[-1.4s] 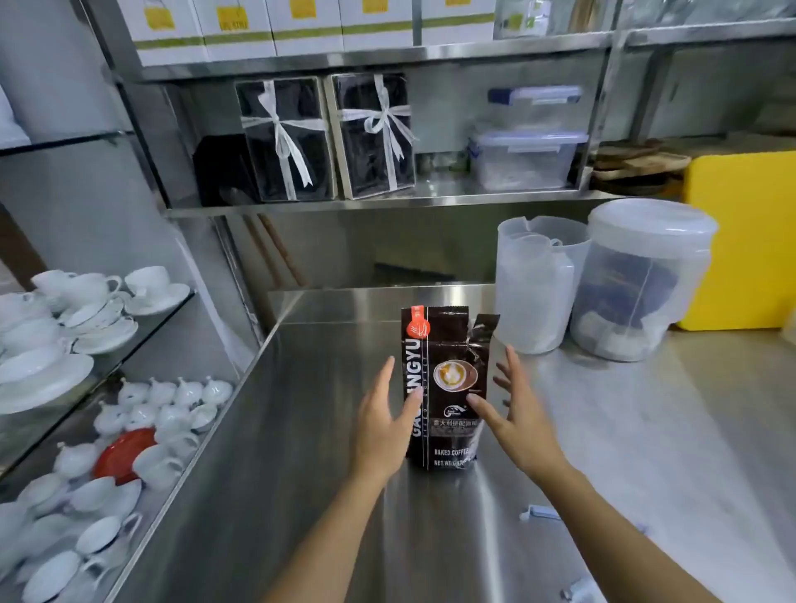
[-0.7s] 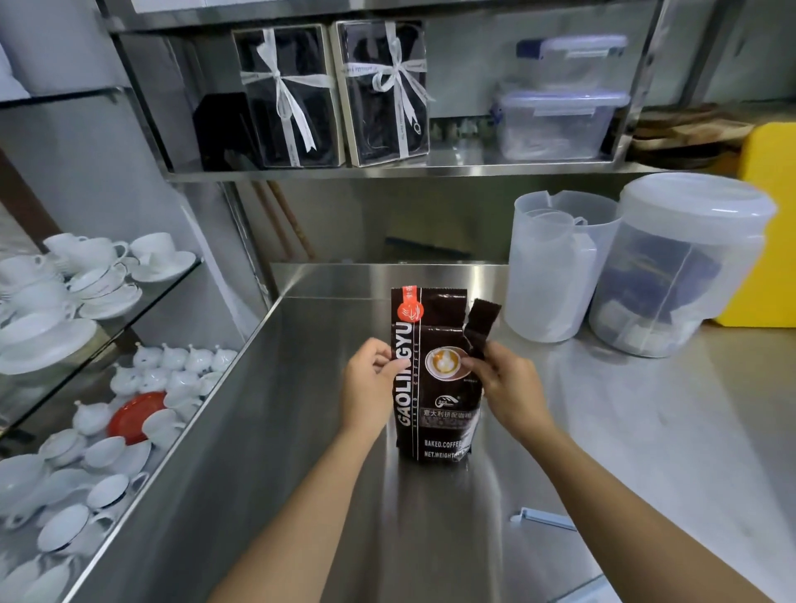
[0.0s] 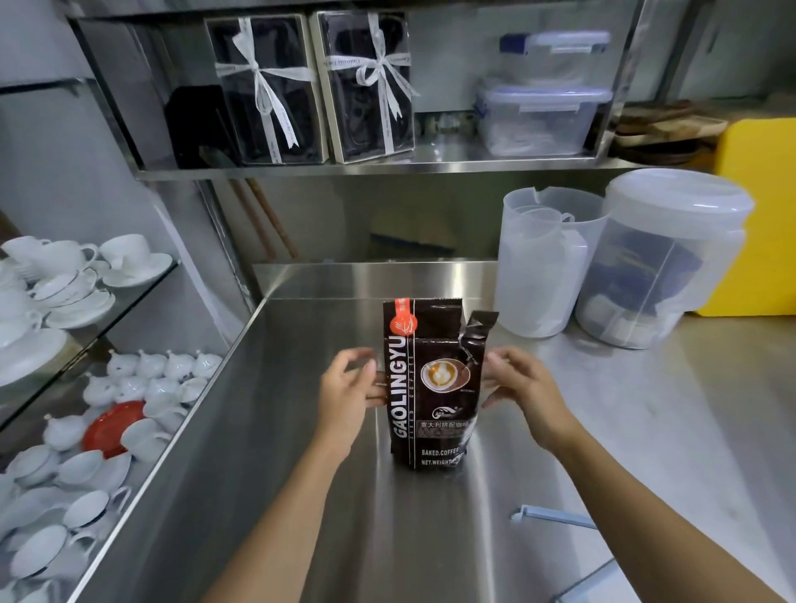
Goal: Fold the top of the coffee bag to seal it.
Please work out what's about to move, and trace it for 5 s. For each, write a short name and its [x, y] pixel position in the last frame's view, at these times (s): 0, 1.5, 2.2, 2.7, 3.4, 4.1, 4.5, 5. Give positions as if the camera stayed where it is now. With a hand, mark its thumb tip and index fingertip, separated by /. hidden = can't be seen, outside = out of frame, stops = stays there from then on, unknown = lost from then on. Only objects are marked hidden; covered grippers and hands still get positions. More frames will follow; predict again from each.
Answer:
dark brown coffee bag: [432, 384] [428, 384] [428, 380] [427, 394] [427, 397] [429, 403] stops
left hand: [376, 363]/[381, 357] [385, 340]/[387, 330] [389, 334]/[391, 326] [390, 338]/[395, 331] [366, 338]/[398, 353] [447, 333]/[448, 339] [405, 325]/[408, 328] [454, 325]/[458, 327]
right hand: [478, 360]/[476, 361] [476, 344]/[473, 332] [467, 329]/[477, 337] [473, 342]/[460, 324] [461, 335]/[458, 324] [466, 340]/[462, 343] [462, 335]/[461, 340] [459, 338]/[455, 336]

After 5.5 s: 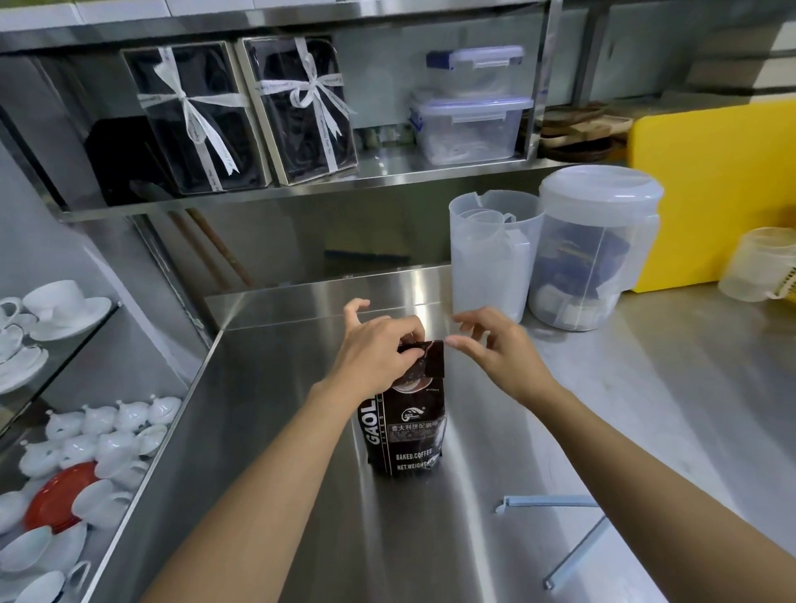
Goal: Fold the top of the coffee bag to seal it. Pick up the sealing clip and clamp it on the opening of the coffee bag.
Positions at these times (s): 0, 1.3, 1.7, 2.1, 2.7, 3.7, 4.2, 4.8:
light blue sealing clip: [570, 502] [540, 440] [514, 406] [530, 376] [514, 411] [455, 362] [429, 348] [421, 346]
right hand: [446, 337]/[451, 319] [540, 394]/[543, 402] [495, 424]/[506, 403] [519, 408]/[518, 396] [517, 426]/[512, 411] [480, 394]/[456, 358] [434, 363]/[430, 349] [412, 363]/[407, 351]

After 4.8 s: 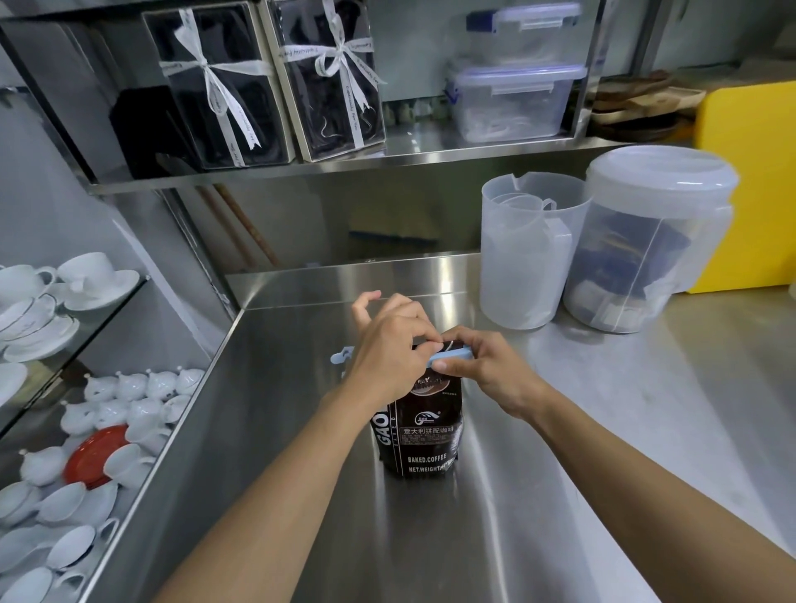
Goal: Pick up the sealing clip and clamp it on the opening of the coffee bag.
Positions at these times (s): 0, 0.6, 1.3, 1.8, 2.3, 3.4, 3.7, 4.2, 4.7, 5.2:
light blue sealing clip: [438, 356] [435, 353] [398, 360] [390, 363] [383, 364] [383, 362] [383, 361] [396, 354] [402, 354] [410, 350]
left hand: [439, 329]/[441, 338] [428, 336]/[422, 314] [366, 376]/[360, 355] [368, 377]/[358, 357] [366, 376]/[355, 356] [366, 367]/[363, 357] [358, 358]/[350, 355] [367, 351]/[352, 369] [336, 371]/[338, 395] [345, 379]/[357, 387]
right hand: [429, 365]/[425, 350] [419, 365]/[423, 351] [424, 366]/[423, 350] [397, 346]/[400, 350] [388, 360]/[391, 335] [400, 352]/[400, 341] [398, 350]/[394, 342] [374, 363]/[372, 359] [388, 365]/[375, 363] [360, 356]/[376, 353]

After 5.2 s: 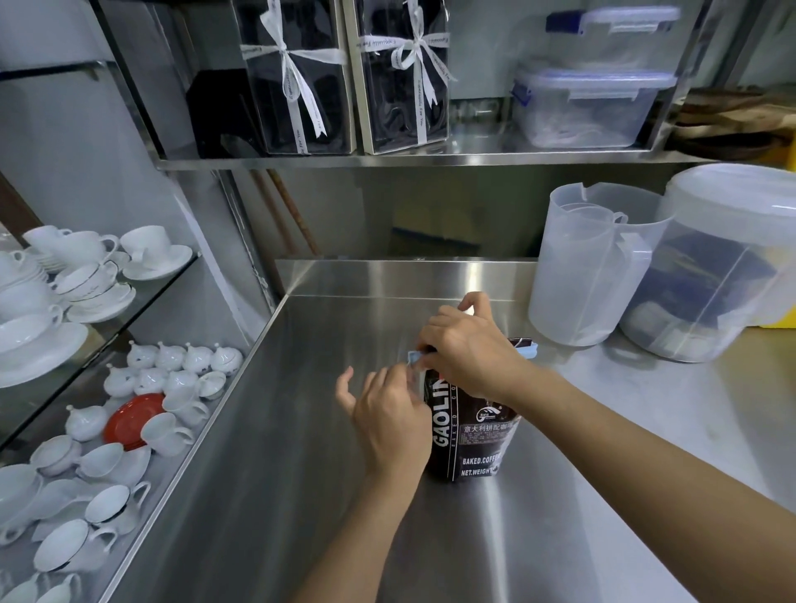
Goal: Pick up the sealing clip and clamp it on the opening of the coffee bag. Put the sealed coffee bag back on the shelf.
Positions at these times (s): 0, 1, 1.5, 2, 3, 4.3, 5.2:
dark brown coffee bag: [471, 419] [469, 404] [465, 402] [406, 377] hidden hidden hidden
light blue sealing clip: [473, 354] [461, 348] [455, 347] [385, 306] hidden hidden hidden
left hand: [405, 376]/[414, 386] [465, 420]/[420, 372] [463, 424]/[436, 386] [408, 405]/[371, 366] unknown
right hand: [420, 355]/[435, 353] [485, 444]/[495, 364] [470, 444]/[486, 379] [414, 426]/[432, 347] unknown

